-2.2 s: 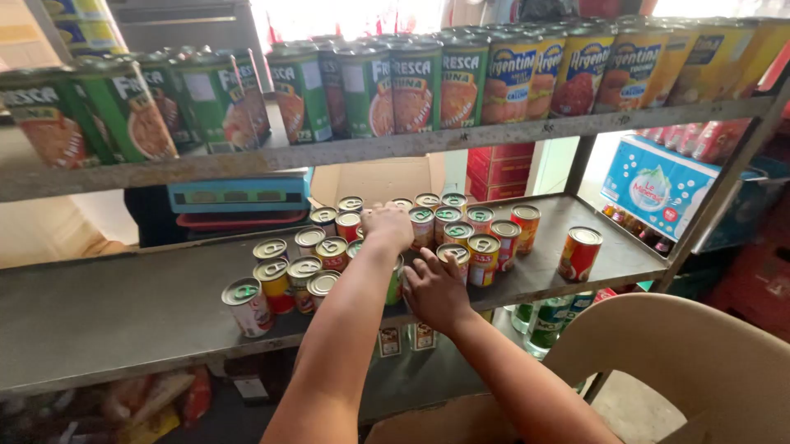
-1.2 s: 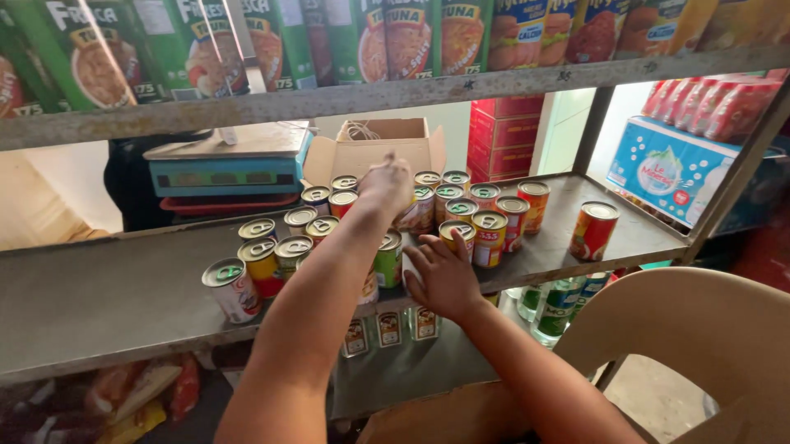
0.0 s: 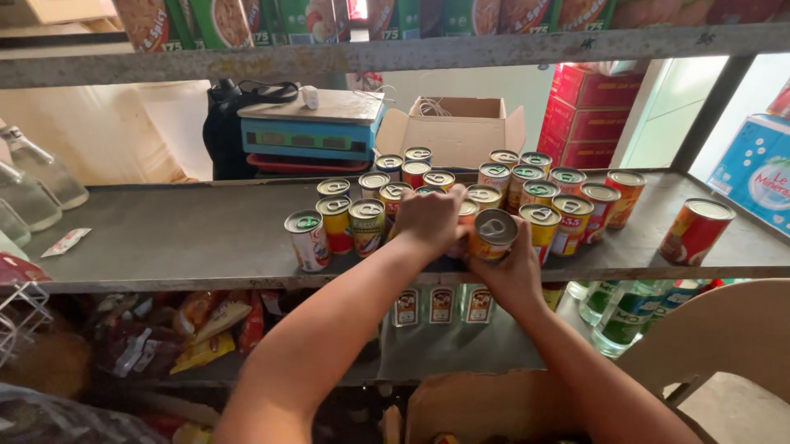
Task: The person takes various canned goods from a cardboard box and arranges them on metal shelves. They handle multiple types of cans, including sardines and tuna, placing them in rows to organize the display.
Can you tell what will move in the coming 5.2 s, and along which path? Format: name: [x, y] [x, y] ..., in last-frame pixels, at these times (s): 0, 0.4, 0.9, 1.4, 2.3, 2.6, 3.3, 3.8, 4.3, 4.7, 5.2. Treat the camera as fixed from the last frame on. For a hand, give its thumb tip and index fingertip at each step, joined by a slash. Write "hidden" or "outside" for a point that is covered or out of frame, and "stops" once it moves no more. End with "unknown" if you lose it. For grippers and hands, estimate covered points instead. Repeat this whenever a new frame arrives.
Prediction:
yellow Wow Ulam can: [491, 236] [462, 246] [462, 239] [442, 252] [521, 344] outside outside outside outside outside outside
left hand: [470, 231]/[459, 201] [431, 209]/[425, 210] [392, 237]/[400, 215] [396, 237]/[407, 206] [461, 388]/[459, 373] outside outside outside outside outside outside
right hand: [467, 256]/[503, 217] [443, 273]/[463, 226] [444, 264]/[461, 222] [435, 278]/[438, 232] [498, 388]/[524, 322] outside outside outside outside outside outside

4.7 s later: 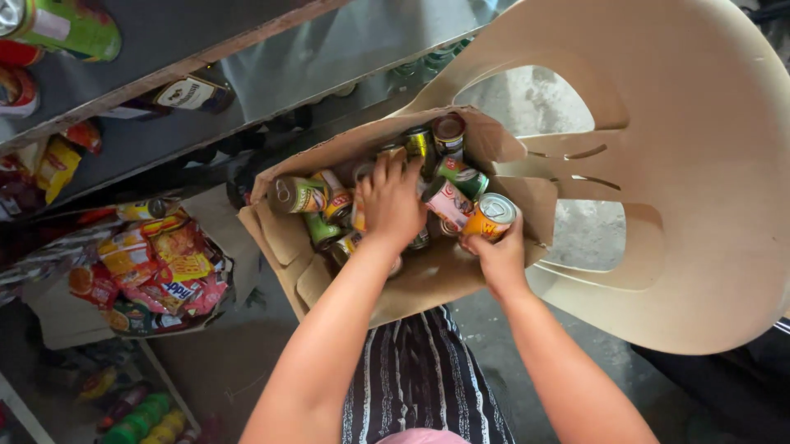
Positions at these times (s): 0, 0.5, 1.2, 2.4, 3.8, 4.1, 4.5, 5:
yellow Wow Ulam can: [489, 218] [447, 261] [451, 256] [477, 262] hidden hidden hidden hidden
yellow and red can: [360, 210] hidden hidden [379, 247] hidden hidden hidden hidden
left hand: [418, 201]/[419, 160] [412, 210]/[410, 211] [412, 219]/[401, 186] [479, 329]/[463, 255] unknown
right hand: [468, 238]/[490, 208] [451, 287]/[443, 238] [451, 276]/[451, 228] [468, 294]/[475, 232] unknown

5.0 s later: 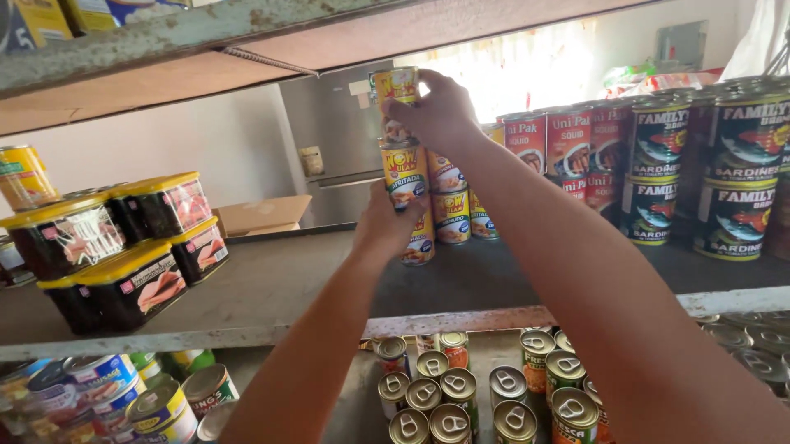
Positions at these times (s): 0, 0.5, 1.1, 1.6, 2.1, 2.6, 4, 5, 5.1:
yellow Wow Ulam can: [396, 105] [395, 107] [421, 105] stops
red Uni Pak can: [541, 216] [541, 216] [541, 216] [554, 196] [579, 180] [577, 60] [563, 76] [665, 62] [711, 56]
left hand: [424, 200]/[391, 186] [425, 202]/[391, 187] [462, 207]/[445, 188] [601, 227]/[573, 172] [618, 196]/[597, 152] [610, 72]/[587, 23] [574, 90]/[542, 34] [654, 78]/[639, 31] [696, 98]/[692, 64]
right hand: [386, 106]/[404, 84] [388, 120]/[412, 92] [581, 159]/[579, 133] [679, 261]/[668, 245] [645, 262]/[622, 218] [635, 216]/[620, 165] [639, 216]/[626, 168] [710, 187]/[714, 152] [767, 180]/[777, 148]

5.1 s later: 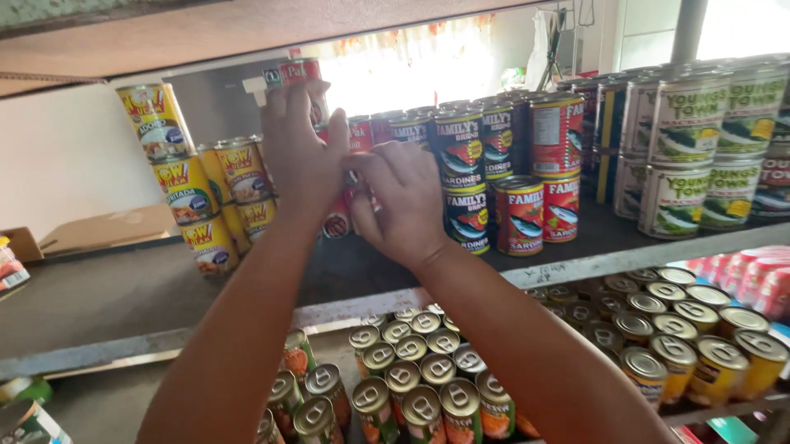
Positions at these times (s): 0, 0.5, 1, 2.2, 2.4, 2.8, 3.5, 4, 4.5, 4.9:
red Family's sardines can: [518, 216] [518, 216] [536, 195] [544, 41] [551, 37] [556, 44] stops
left hand: [338, 117]/[320, 88] [524, 257]/[511, 190] [557, 208]/[542, 171] [562, 183]/[582, 135] [560, 181]/[583, 132] [582, 210]/[589, 176] outside outside outside outside
right hand: [361, 192]/[351, 166] [561, 209]/[576, 184] [570, 218]/[591, 168] [548, 68]/[573, 24] [548, 69]/[582, 22] [620, 127]/[647, 79] outside outside outside outside

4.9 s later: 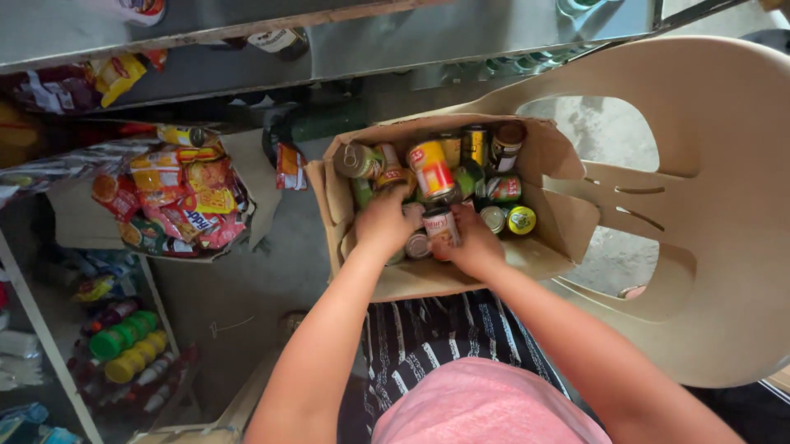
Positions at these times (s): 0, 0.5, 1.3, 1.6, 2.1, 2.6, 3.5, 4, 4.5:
white Century Tuna can with yellow-green band: [412, 215] [403, 226] [467, 229] [386, 211] hidden hidden hidden hidden hidden
white Century Tuna can with red band: [441, 231] [465, 245] [554, 194] [620, 160] hidden hidden hidden hidden hidden
left hand: [419, 209]/[407, 190] [406, 247]/[387, 236] [522, 312]/[477, 168] [506, 417]/[350, 79] unknown
right hand: [434, 244]/[454, 205] [460, 259]/[472, 221] [576, 248]/[568, 133] [670, 340]/[708, 2] unknown

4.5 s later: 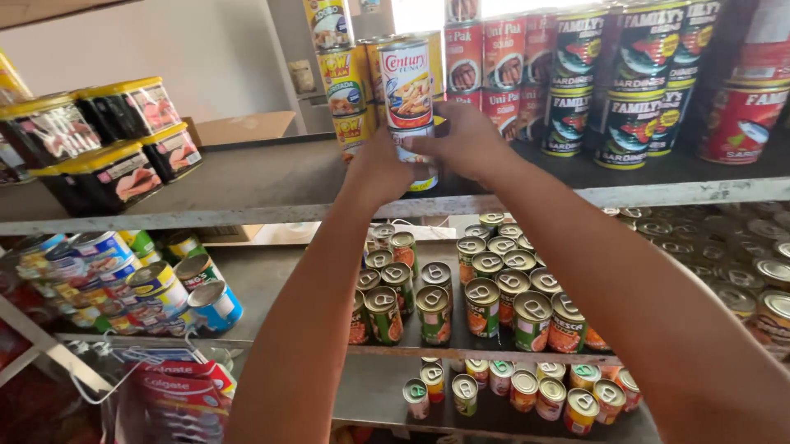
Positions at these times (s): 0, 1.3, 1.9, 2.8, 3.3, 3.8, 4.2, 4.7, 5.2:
white Century Tuna can with yellow-green band: [416, 160] [325, 163] hidden hidden hidden hidden hidden hidden hidden
white Century Tuna can with red band: [406, 84] [306, 95] hidden hidden hidden hidden hidden hidden hidden
white and pink tuna can: [551, 398] [551, 398] [551, 398] [551, 398] [551, 398] [558, 398] [556, 416] [560, 407] [595, 419]
white tuna can with green lid: [501, 376] [501, 376] [501, 376] [501, 376] [501, 376] [501, 376] [501, 376] [500, 355] [532, 394]
left hand: [435, 171]/[411, 124] [336, 177]/[299, 146] [501, 310]/[503, 298] outside [573, 408]/[569, 376] [568, 414]/[562, 411] [524, 405]/[524, 408] [511, 368]/[510, 364] [534, 395]/[528, 388]
right hand: [409, 146]/[413, 122] [366, 183]/[354, 164] [520, 316]/[515, 299] outside outside [587, 430]/[575, 431] [567, 413]/[561, 410] [562, 406]/[562, 395] [602, 409]/[597, 402]

